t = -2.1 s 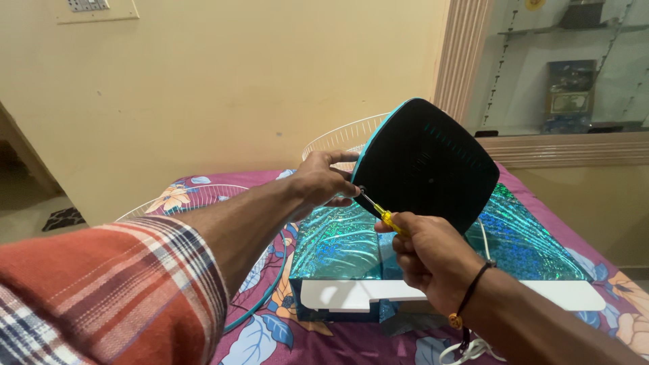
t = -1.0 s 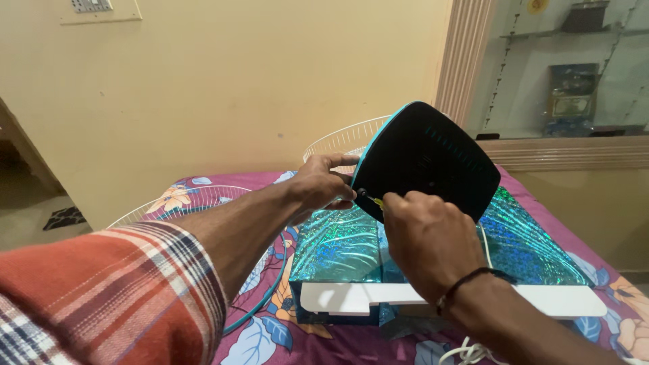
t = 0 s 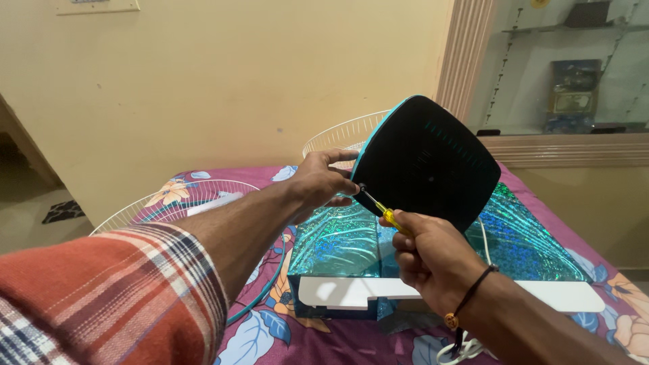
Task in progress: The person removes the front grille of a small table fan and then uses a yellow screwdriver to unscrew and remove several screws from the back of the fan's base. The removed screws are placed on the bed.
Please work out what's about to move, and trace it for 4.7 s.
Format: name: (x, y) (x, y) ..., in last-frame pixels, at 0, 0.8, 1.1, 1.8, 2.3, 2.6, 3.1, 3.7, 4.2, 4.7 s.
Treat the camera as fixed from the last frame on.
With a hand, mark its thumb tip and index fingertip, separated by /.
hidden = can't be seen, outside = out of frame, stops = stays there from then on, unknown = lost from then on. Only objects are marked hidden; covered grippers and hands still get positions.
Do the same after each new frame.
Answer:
yellow screwdriver: (390, 216) (392, 215) (392, 212) (395, 209) (389, 215) (388, 209) (386, 206) (390, 216) (390, 215) (379, 200)
right hand: (401, 212)/(385, 225) (404, 210)/(386, 221) (398, 208)/(393, 222) (395, 212)/(398, 209) (398, 210)/(392, 224) (393, 207)/(390, 217) (396, 216)/(394, 202) (402, 211)/(391, 224) (402, 210)/(388, 222) (399, 214)/(397, 205)

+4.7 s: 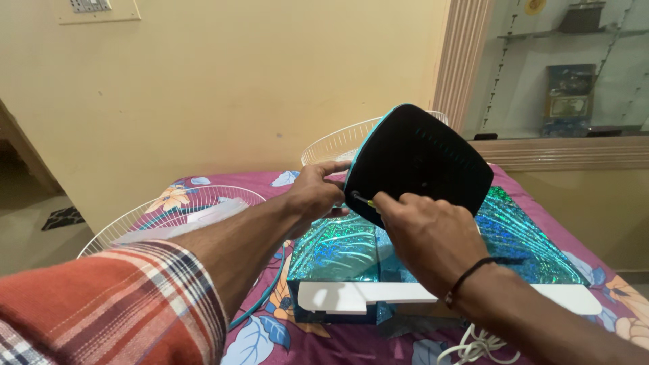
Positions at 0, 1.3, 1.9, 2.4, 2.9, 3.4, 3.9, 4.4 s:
yellow screwdriver: (375, 205) (386, 219) (386, 219) (384, 219) (376, 206) (392, 213) (386, 219) (385, 218)
left hand: (347, 202)/(356, 168) (349, 198)/(352, 167) (351, 197)/(353, 167) (351, 199)/(353, 167) (351, 200)/(354, 168) (349, 197)/(352, 167) (349, 183)/(356, 168) (351, 186)/(357, 168)
right hand: (395, 218)/(393, 210) (395, 216)/(390, 228) (396, 215)/(387, 226) (395, 214)/(390, 228) (387, 221)/(391, 214) (402, 209)/(390, 221) (399, 216)/(379, 224) (397, 213)/(379, 223)

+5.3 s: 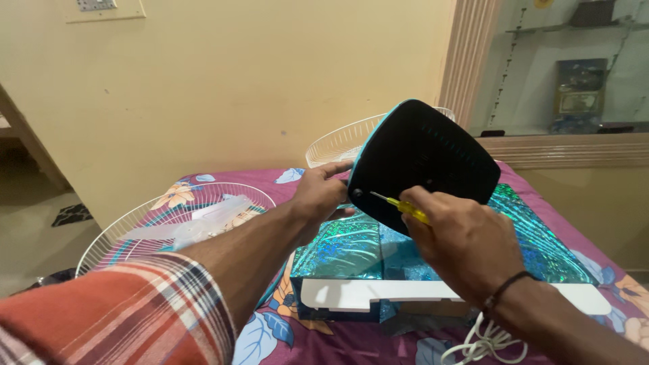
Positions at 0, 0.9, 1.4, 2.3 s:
yellow screwdriver: (406, 208) (421, 260) (411, 264) (411, 264)
left hand: (355, 189)/(359, 168) (329, 216)/(331, 202) (345, 206)/(339, 194) (363, 198)/(358, 199)
right hand: (407, 217)/(409, 202) (428, 268)/(421, 253) (406, 238)/(408, 222) (368, 198)/(371, 192)

